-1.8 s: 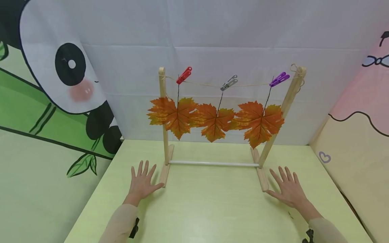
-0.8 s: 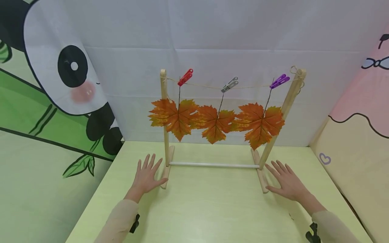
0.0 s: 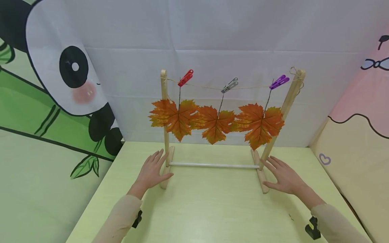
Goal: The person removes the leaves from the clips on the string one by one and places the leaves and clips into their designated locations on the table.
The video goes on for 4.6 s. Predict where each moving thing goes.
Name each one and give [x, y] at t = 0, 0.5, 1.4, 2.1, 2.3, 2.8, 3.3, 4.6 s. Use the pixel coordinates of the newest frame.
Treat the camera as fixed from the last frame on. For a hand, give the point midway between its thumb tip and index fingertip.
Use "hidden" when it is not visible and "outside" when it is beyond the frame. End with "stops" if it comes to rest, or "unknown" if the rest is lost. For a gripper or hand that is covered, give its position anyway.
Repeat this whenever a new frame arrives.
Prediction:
left hand: [165, 162] [166, 158] [168, 140] [173, 131] [174, 129] [179, 122] [179, 113] [177, 96]
right hand: [256, 171] [252, 168] [244, 166] [238, 159] [237, 157] [233, 145] [230, 133] [209, 105]

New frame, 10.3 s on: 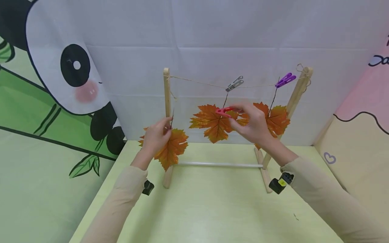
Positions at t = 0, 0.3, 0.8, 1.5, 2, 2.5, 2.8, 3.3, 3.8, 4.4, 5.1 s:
orange maple leaf: [168, 146] [164, 151] [160, 157] [156, 165] [151, 173] [145, 186] [145, 192] [144, 197] [144, 200] stops
red clothespin: [224, 112] [231, 120] [242, 131] [251, 145] [256, 154] [256, 161] [255, 165] [256, 176] [258, 185] [256, 193] [255, 195]
left hand: [167, 124] [164, 128] [160, 134] [157, 142] [153, 149] [149, 160] [148, 165] [148, 170] [146, 173] [146, 177] [148, 180]
right hand: [224, 113] [231, 121] [241, 132] [251, 146] [255, 156] [255, 162] [254, 166] [254, 176] [256, 185] [254, 193] [253, 195]

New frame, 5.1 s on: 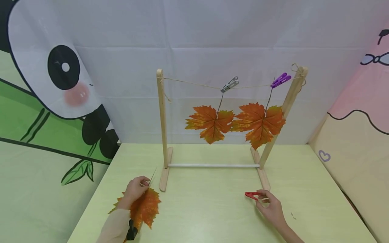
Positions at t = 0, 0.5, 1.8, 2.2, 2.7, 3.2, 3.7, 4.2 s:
red clothespin: [253, 196] [255, 198] [261, 196] stops
left hand: [144, 183] [144, 185] [146, 184] [147, 183] [145, 181] [150, 179] [161, 173] [173, 167]
right hand: [251, 196] [252, 198] [259, 198] [259, 198] [258, 199] [258, 198] [258, 197] [259, 192]

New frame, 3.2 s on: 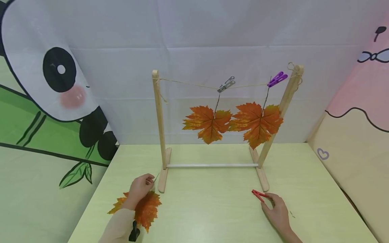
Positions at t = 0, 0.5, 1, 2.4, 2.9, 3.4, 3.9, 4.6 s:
left hand: [149, 180] [160, 174] [171, 168] [192, 144] [196, 136] [202, 129] [208, 119] [209, 107]
right hand: [257, 198] [258, 197] [258, 191] [252, 156] [249, 143] [248, 127] [246, 108] [241, 87]

